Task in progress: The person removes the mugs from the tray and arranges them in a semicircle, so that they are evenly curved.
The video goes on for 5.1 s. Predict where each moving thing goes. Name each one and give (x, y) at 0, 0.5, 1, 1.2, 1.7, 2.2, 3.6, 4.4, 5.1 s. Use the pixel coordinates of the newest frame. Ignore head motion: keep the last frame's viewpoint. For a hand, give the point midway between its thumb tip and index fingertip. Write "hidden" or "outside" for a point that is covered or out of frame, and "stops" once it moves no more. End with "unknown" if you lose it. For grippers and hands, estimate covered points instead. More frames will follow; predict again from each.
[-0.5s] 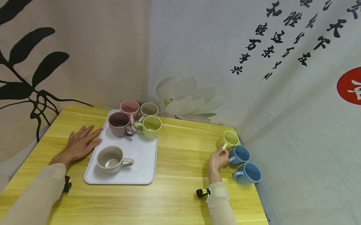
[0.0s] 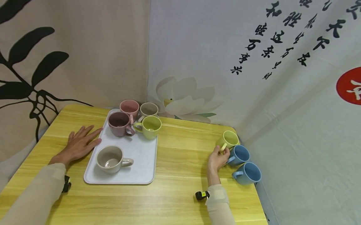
beige mug: (110, 159) (110, 159) (110, 159) (110, 159) (110, 159) (110, 159) (110, 159) (113, 159) (125, 156)
right hand: (218, 146) (218, 147) (202, 143) (193, 143) (167, 147) (147, 153) (125, 164) (124, 168) (135, 166)

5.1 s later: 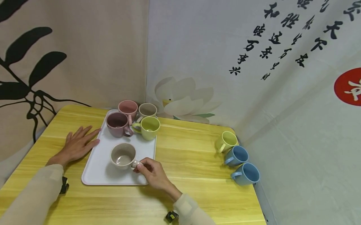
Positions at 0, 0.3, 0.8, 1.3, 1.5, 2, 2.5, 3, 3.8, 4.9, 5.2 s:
beige mug: (124, 156) (134, 152) (151, 147) (166, 145) (172, 143) (188, 137) (199, 134) (208, 132) (211, 130) stops
right hand: (134, 167) (143, 164) (158, 161) (170, 159) (175, 156) (187, 150) (197, 145) (204, 142) (206, 139) stops

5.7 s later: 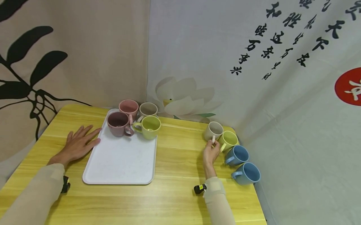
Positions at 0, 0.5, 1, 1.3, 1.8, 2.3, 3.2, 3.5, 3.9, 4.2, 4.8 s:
right hand: (207, 140) (207, 140) (210, 141) (200, 139) (175, 139) (153, 142) (133, 137) (130, 134) (126, 133) stops

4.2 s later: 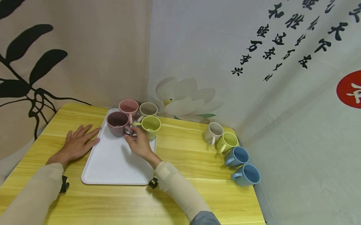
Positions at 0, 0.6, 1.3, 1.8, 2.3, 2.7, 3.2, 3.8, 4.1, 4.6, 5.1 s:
dark mauve mug: (118, 124) (118, 123) (118, 124) (120, 128) (121, 133) (125, 137) (137, 144) (154, 148) (168, 144) (185, 137) (192, 133)
right hand: (125, 132) (123, 132) (120, 136) (122, 140) (125, 146) (131, 151) (143, 157) (161, 161) (173, 159) (187, 150) (193, 144)

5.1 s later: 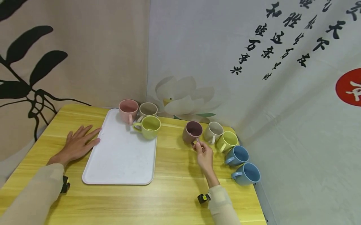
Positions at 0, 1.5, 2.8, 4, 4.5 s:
dark mauve mug: (192, 133) (199, 129) stops
right hand: (193, 144) (197, 138) stops

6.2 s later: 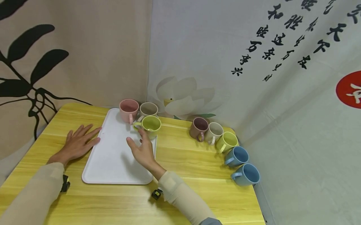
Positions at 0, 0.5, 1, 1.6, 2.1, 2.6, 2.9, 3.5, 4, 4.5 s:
yellow-green mug: (151, 127) (151, 127) (151, 127) (151, 127) (150, 128) (151, 130) (151, 131) (154, 133) (159, 130) (170, 129)
right hand: (130, 133) (128, 130) (127, 128) (125, 130) (130, 137) (136, 142) (141, 143) (149, 144) (157, 144) (171, 142)

